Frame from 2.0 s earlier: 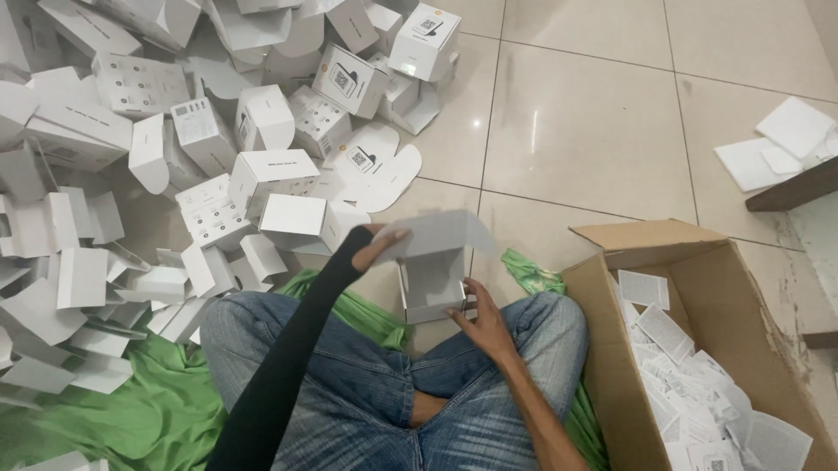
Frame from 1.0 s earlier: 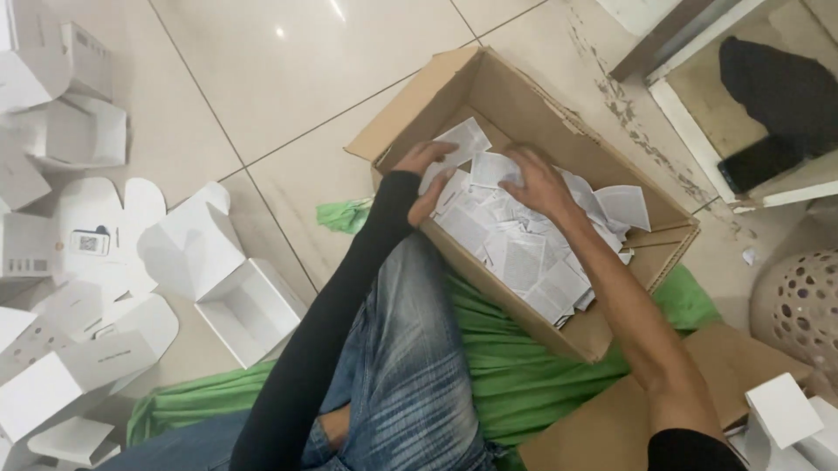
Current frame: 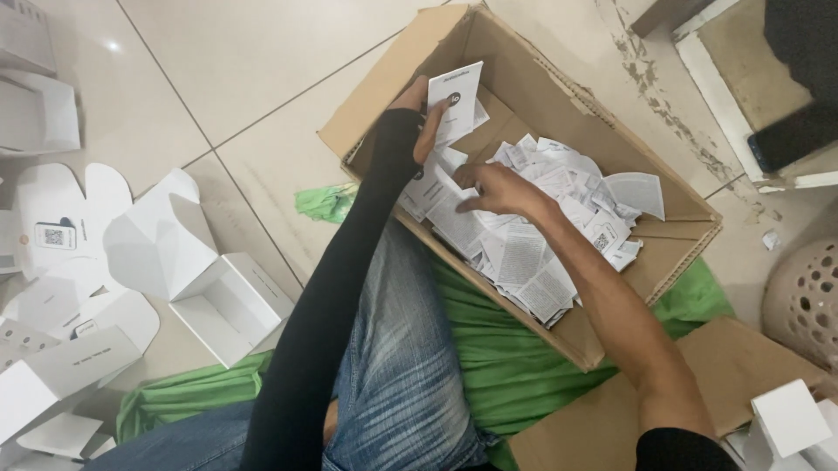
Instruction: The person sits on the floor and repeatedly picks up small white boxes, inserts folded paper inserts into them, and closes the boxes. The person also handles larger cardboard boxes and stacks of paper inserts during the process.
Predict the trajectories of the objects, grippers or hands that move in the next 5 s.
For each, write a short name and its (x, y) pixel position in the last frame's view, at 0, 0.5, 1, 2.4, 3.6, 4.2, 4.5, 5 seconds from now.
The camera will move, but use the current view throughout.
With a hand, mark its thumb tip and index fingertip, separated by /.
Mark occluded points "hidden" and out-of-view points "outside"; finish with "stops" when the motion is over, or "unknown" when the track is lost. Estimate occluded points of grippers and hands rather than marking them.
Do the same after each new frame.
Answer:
white leaflet with round logo: (453, 102) (449, 100) (451, 109) (437, 109) (436, 119) (434, 133) (413, 138) hidden
folded printed instruction leaflet: hidden hidden hidden hidden hidden (464, 167) (469, 166) (475, 124)
left hand: (442, 100)/(430, 99) (440, 99)/(427, 101) (439, 100)/(432, 99) (426, 110)/(423, 88) (425, 123)/(427, 74) (432, 157)/(439, 103) (442, 188)/(455, 148) (460, 119)/(443, 91)
right hand: (458, 212)/(456, 181) (510, 153)/(505, 138) (478, 190)/(472, 142) (487, 184)/(475, 149) (503, 194)/(514, 172) (478, 204)/(463, 150) (481, 176)/(481, 144) (518, 105)/(519, 86)

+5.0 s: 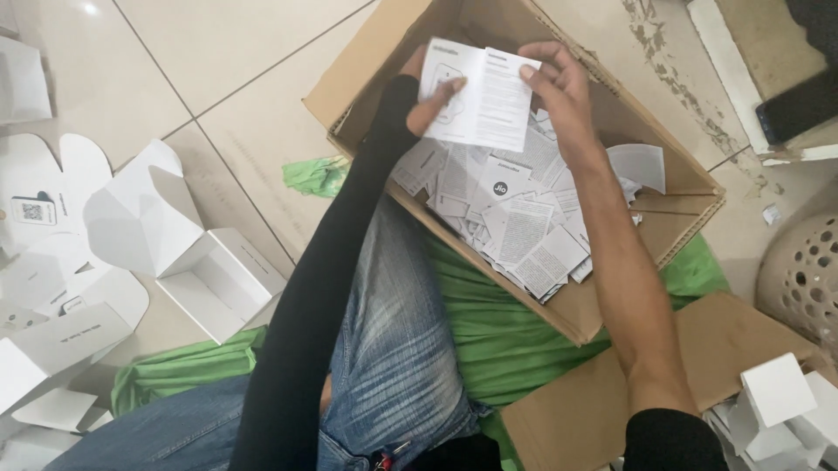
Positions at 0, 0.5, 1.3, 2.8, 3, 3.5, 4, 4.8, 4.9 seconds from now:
white product box with flap lid: (209, 275) (209, 275) (209, 275) (253, 285) (265, 295) (252, 299) (252, 283) stops
folded printed instruction leaflet: (477, 96) (471, 94) (439, 129) (277, 276) (309, 261) (288, 270) (282, 277) stops
folded white cardboard insert with notch: hidden hidden hidden (77, 462) (77, 462) (77, 462) (77, 462) outside (220, 397)
left hand: (461, 89)/(443, 59) (473, 99)/(466, 57) (415, 136)/(409, 107) (264, 297)/(246, 277) (301, 276)/(290, 267) (286, 289)/(244, 283) outside outside outside
right hand: (523, 74)/(524, 54) (472, 116)/(495, 52) (488, 165)/(488, 128) (285, 293)/(256, 258) (293, 313)/(267, 278) (268, 332)/(231, 310) outside outside (100, 464)/(103, 463)

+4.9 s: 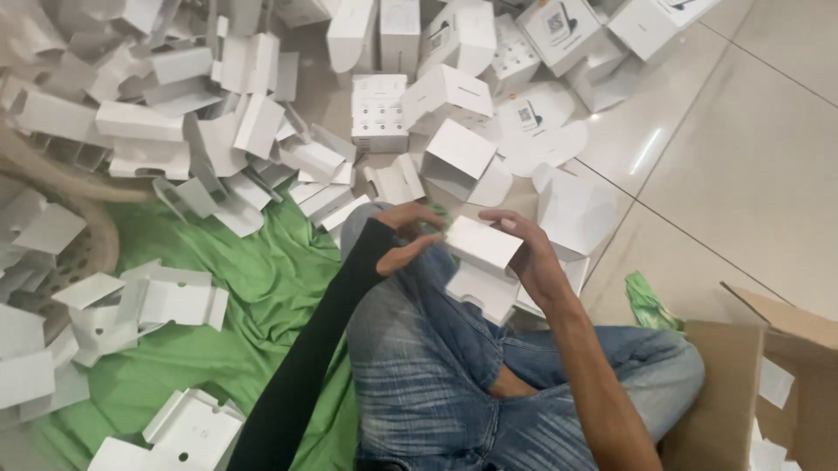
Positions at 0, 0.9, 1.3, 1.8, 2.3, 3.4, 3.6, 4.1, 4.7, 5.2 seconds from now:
white product box with flap lid: (563, 255) (563, 255) (563, 255) (563, 255) (563, 255) (551, 276) (554, 273) (557, 262) stops
folded white cardboard insert with notch: (482, 266) (521, 305) (544, 304) (552, 298) (554, 309) (546, 281) (549, 278) (550, 258) stops
white cardboard insert with round hole: (177, 298) (177, 298) (177, 298) (177, 298) (177, 298) (177, 298) (177, 298) (177, 298) (164, 289) (197, 271)
left hand: (438, 248)/(444, 211) (527, 336)/(528, 324) (562, 322)/(582, 287) (568, 308)/(566, 267) (556, 306)/(544, 290) (542, 261)/(546, 257) (547, 270)/(553, 257) (217, 245)/(202, 220) (173, 325)/(94, 319) (129, 290)/(153, 296)
right hand: (506, 227)/(484, 221) (528, 361)/(544, 305) (604, 324)/(598, 299) (592, 328)/(597, 313) (605, 355)/(621, 299) (580, 283)/(579, 273) (580, 279)/(581, 270) (390, 208)/(378, 193) (239, 360)/(193, 329) (228, 334)/(201, 279)

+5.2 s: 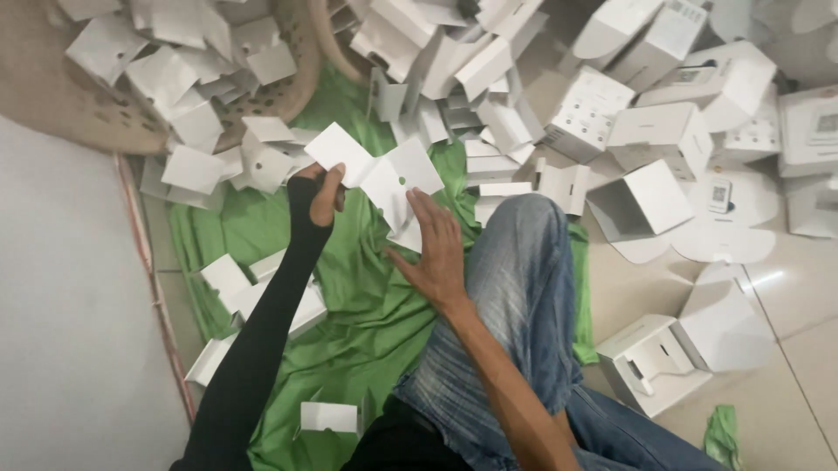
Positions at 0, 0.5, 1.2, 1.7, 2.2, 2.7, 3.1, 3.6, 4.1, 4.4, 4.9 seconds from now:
white product box with flap lid: (661, 360) (661, 360) (661, 360) (661, 360) (673, 386) (673, 385) (707, 405) (699, 407) (697, 407) (690, 407) (657, 383)
white cardboard insert with round hole: (390, 183) (551, 363) (692, 402) (671, 389) (667, 380) (669, 380) hidden hidden hidden hidden hidden
left hand: (339, 166)/(347, 181) (551, 370)/(609, 330) (682, 394)/(723, 359) (658, 390)/(688, 335) (636, 368)/(712, 336) (725, 350)/(713, 316) (719, 391)/(738, 345) (703, 385)/(724, 342) (697, 391)/(722, 342) (692, 389)/(720, 347) (671, 354)/(657, 325)
right hand: (388, 249)/(412, 195) (600, 368)/(587, 362) (719, 466)/(764, 437) (687, 439)/(743, 421) (666, 401)/(762, 401) (762, 393)/(786, 398) (748, 417)/(777, 404) (729, 423)/(772, 413) (723, 419)/(770, 414) (716, 423)/(756, 413) (721, 423)/(711, 403)

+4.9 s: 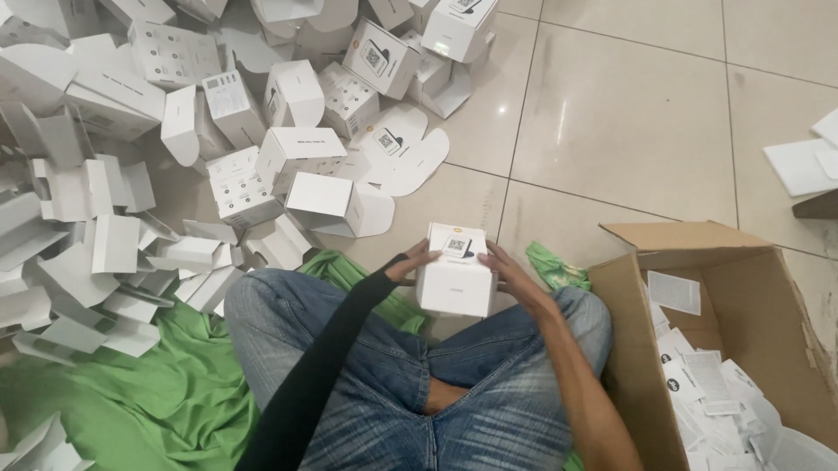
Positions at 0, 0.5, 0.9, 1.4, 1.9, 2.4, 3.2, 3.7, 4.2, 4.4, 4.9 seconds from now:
white product box with flap lid: (456, 272) (446, 276) (442, 279) (446, 275) (446, 274) (464, 262) (504, 244) hidden hidden hidden hidden
white product box with flap lid: (323, 201) (323, 201) (323, 201) (323, 201) (323, 201) (323, 201) (323, 201) (323, 201) (319, 196) (368, 208) (451, 261)
left hand: (433, 252)/(424, 238) (431, 304)/(409, 281) (426, 304)/(418, 302) (429, 296)/(426, 301) (432, 298)/(411, 266) (451, 253)/(433, 229) (485, 299)/(484, 288) (429, 273)/(422, 224) (310, 211)/(287, 189) (339, 237)/(322, 197) (423, 258)/(432, 253)
right hand: (490, 257)/(490, 244) (464, 302)/(473, 275) (466, 302)/(472, 292) (462, 300)/(470, 295) (460, 304)/(474, 284) (486, 259)/(503, 243) (497, 311)/(488, 281) (462, 281)/(460, 255) (330, 222)/(335, 160) (392, 195)/(395, 168) (476, 276)/(486, 259)

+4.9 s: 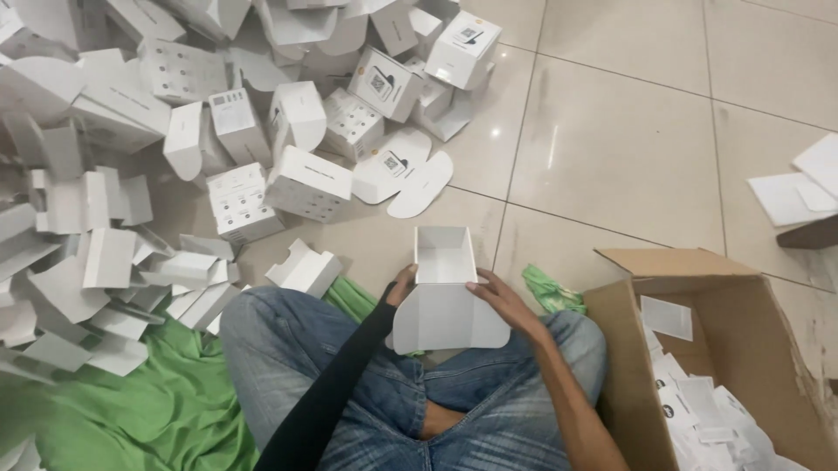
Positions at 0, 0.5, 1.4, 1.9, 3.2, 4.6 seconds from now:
white product box with flap lid: (445, 272) (462, 251) (455, 282) stops
white leaflet with round logo: hidden hidden hidden (678, 375) (696, 315) (713, 275)
left hand: (417, 268)/(427, 263) (438, 227)/(453, 212) (499, 305)/(523, 301) (679, 343)/(708, 341) (699, 307)/(689, 309) (704, 268)/(700, 269)
right hand: (470, 287)/(480, 270) (440, 324)/(443, 295) (524, 367)/(518, 341) (711, 414)/(722, 394) (697, 386)/(704, 379) (689, 336)/(682, 317)

